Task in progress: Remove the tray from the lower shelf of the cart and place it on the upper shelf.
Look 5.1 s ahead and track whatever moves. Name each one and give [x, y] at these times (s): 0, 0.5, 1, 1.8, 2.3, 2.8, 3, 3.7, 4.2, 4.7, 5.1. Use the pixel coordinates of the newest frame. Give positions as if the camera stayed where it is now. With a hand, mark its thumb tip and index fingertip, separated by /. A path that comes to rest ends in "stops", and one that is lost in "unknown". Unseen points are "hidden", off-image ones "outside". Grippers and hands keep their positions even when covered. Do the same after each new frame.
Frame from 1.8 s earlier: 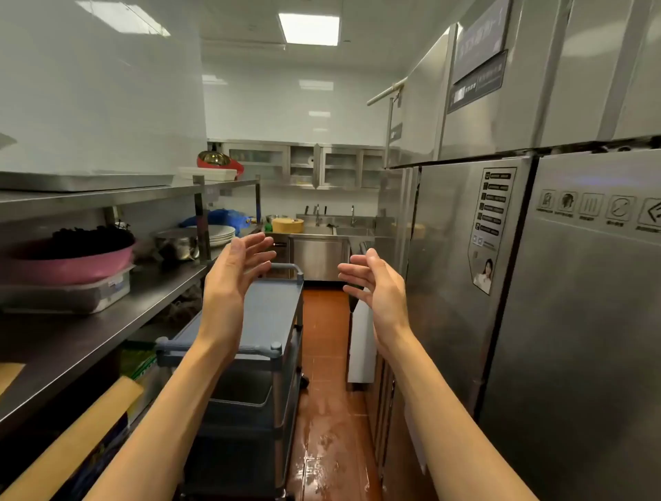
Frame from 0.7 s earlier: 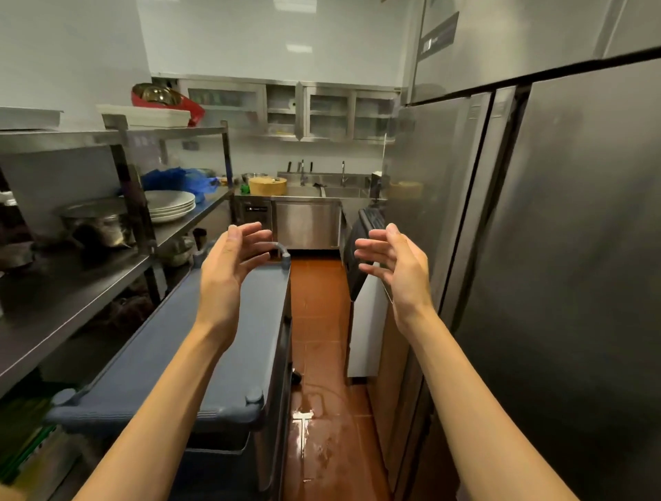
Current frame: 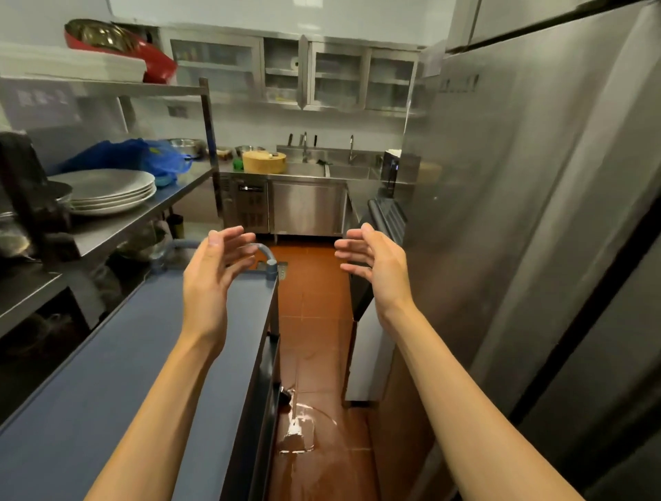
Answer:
rectangular metal tray: hidden hidden hidden hidden hidden hidden hidden [215, 456] [220, 448] [242, 434] [249, 419]
left hand: [214, 233]/[245, 228] [205, 214]/[223, 214] [124, 255]/[138, 256] [148, 340]/[157, 338] [240, 375]/[250, 377] [264, 418]/[260, 425] [255, 434]/[250, 447] [227, 466]/[220, 460] [231, 457]/[226, 460] [239, 448]/[229, 457] [256, 431]/[255, 433]
right hand: [367, 227]/[346, 235] [298, 202]/[286, 210] [209, 218]/[200, 228] [182, 276]/[184, 285] [235, 345]/[242, 351] [280, 389]/[273, 392] [277, 389]/[269, 390] [247, 405]/[241, 408] [246, 404]/[240, 406] [261, 379]/[258, 383] [270, 376]/[268, 376]

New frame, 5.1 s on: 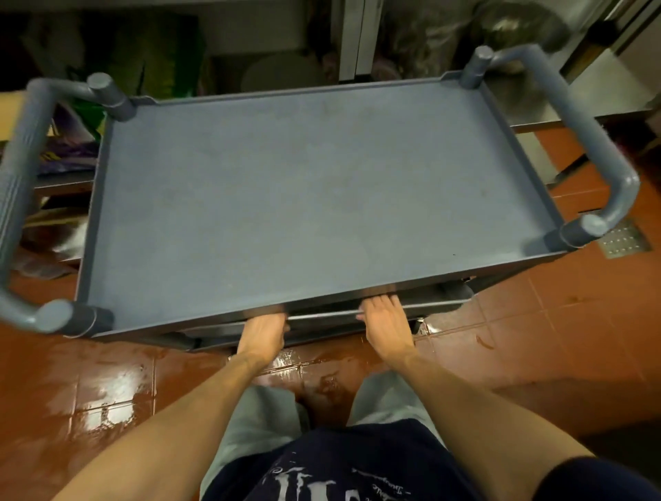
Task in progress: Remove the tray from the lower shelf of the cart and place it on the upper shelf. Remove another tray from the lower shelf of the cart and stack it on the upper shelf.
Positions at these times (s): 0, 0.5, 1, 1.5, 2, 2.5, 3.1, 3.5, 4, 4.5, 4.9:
rectangular metal tray: [325, 306] [324, 321] [331, 325] [323, 332] [290, 252] [281, 52] [306, 131] [310, 140] [309, 166] [311, 176] [311, 176]
left hand: [282, 327]/[282, 327] [282, 346]/[280, 343] [278, 348]/[269, 336] [264, 350]/[257, 320] [115, 188]/[119, 132] unknown
right hand: [362, 317]/[363, 313] [373, 331]/[372, 326] [379, 313]/[383, 317] [391, 307]/[407, 308] [398, 121]/[442, 109] unknown

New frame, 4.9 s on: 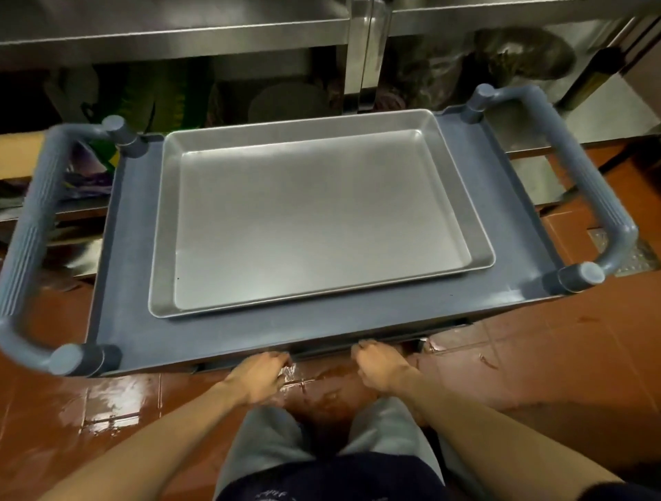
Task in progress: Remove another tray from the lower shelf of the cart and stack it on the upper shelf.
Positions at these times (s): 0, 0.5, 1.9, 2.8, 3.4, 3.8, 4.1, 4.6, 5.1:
rectangular metal tray: hidden [319, 337] [320, 344] [306, 363] [286, 362] [274, 333] [260, 232] [272, 133] [296, 169]
left hand: [280, 373]/[287, 361] [290, 347]/[285, 342] [275, 375]/[279, 356] [253, 395]/[246, 378] [215, 419]/[181, 373] unknown
right hand: [363, 364]/[356, 349] [353, 340]/[353, 333] [366, 362]/[357, 344] [364, 371]/[354, 364] [337, 378]/[374, 350] [349, 421]/[433, 262] unknown

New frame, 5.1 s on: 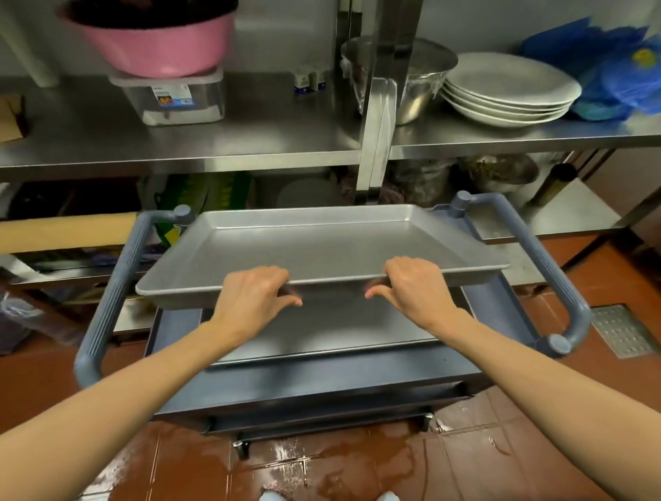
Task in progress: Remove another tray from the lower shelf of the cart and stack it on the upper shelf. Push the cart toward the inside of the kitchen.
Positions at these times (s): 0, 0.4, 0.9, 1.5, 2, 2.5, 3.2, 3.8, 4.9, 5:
gray-blue utility cart: [336, 367] [336, 367] [336, 367] [336, 367] [336, 367] [336, 367] [336, 367] [336, 367] [358, 329] [360, 333]
rectangular metal tray: [320, 251] [336, 274] [332, 283] [342, 282] stops
left hand: [293, 310]/[272, 299] [310, 344]/[291, 333] [315, 358]/[293, 348] [252, 281]/[262, 284] outside/[39, 225] outside [21, 124]/[83, 142] [14, 175]/[45, 194] [157, 273]/[171, 265] [162, 277]/[175, 269]
right hand: [368, 300]/[398, 285] [383, 336]/[405, 320] [375, 349]/[390, 333] [328, 268]/[324, 275] [218, 203]/[197, 197] [64, 166]/[64, 160] [100, 173]/[126, 166] outside/[10, 247] [130, 309]/[154, 328] [138, 312]/[162, 332]

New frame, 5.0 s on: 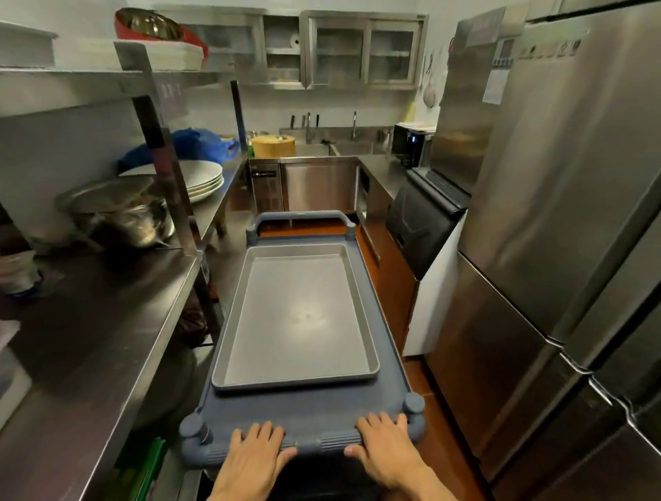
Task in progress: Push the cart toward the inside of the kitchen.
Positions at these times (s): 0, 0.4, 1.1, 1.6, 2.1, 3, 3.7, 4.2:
gray-blue utility cart: [302, 362] [315, 316] [325, 246] [328, 213] [333, 192] [340, 171] [346, 169] [347, 169]
left hand: [291, 458]/[271, 463] [310, 386]/[292, 392] [321, 268]/[309, 273] [325, 225]/[315, 232] [330, 203]/[322, 208] [338, 181]/[331, 184] [346, 177]/[339, 181] [347, 174]/[341, 180]
right hand: [347, 444]/[360, 426] [350, 373]/[361, 366] [347, 271]/[355, 272] [345, 230]/[352, 233] [346, 201]/[354, 207] [352, 179]/[358, 186] [359, 175]/[365, 181] [360, 174]/[366, 181]

